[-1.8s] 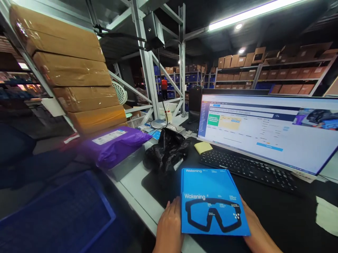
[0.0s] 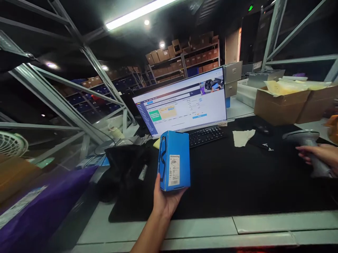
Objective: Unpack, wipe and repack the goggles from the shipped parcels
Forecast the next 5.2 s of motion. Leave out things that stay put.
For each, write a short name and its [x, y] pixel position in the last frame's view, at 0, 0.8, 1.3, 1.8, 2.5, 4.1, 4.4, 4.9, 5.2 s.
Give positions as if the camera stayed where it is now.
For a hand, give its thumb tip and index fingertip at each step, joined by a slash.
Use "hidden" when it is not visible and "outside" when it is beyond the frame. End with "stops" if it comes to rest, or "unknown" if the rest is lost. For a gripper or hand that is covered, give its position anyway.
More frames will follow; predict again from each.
blue Wakening goggles box: [174, 161] [187, 181] [191, 176] [195, 171] stops
yellow sticker sheet: [157, 143] [157, 143] [157, 143] [157, 143] [157, 143] [154, 153] [152, 150] [147, 152] [147, 154]
left hand: [162, 172]/[169, 167] [174, 192]/[188, 193] unknown

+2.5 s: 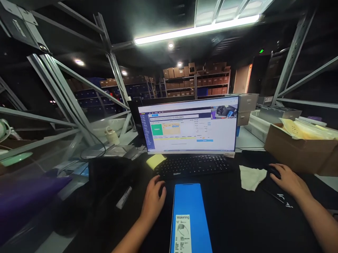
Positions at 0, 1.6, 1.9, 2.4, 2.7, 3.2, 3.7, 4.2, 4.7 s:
yellow sticker sheet: [155, 161] [141, 175] [140, 171] [132, 172] [132, 174] [133, 171] [133, 173] stops
left hand: [164, 188]/[165, 185] [141, 173]/[139, 171] [135, 172]/[132, 172] [135, 171]/[135, 171] [131, 170]/[133, 170] [133, 170]/[134, 169] [136, 170]/[136, 169] [133, 170]/[138, 169] [132, 170]/[136, 170]
right hand: [271, 172]/[270, 166] [219, 161]/[217, 155] [155, 181]/[150, 184] [140, 170]/[131, 172] [144, 168]/[136, 170] [144, 173]/[139, 171] [142, 169]/[138, 169] [143, 169]/[142, 170] [143, 170]/[142, 170]

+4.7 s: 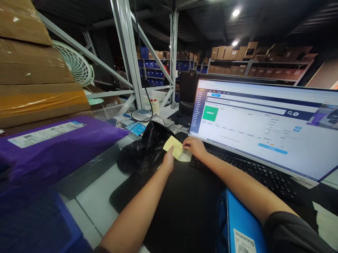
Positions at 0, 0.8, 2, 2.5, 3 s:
blue Wakening goggles box: [240, 225] outside [239, 219] [236, 222] [233, 225]
yellow sticker sheet: [175, 148] [182, 153] hidden hidden [179, 173]
left hand: [173, 144]/[175, 144] [184, 150]/[166, 140] unknown
right hand: [183, 148]/[182, 148] outside outside unknown

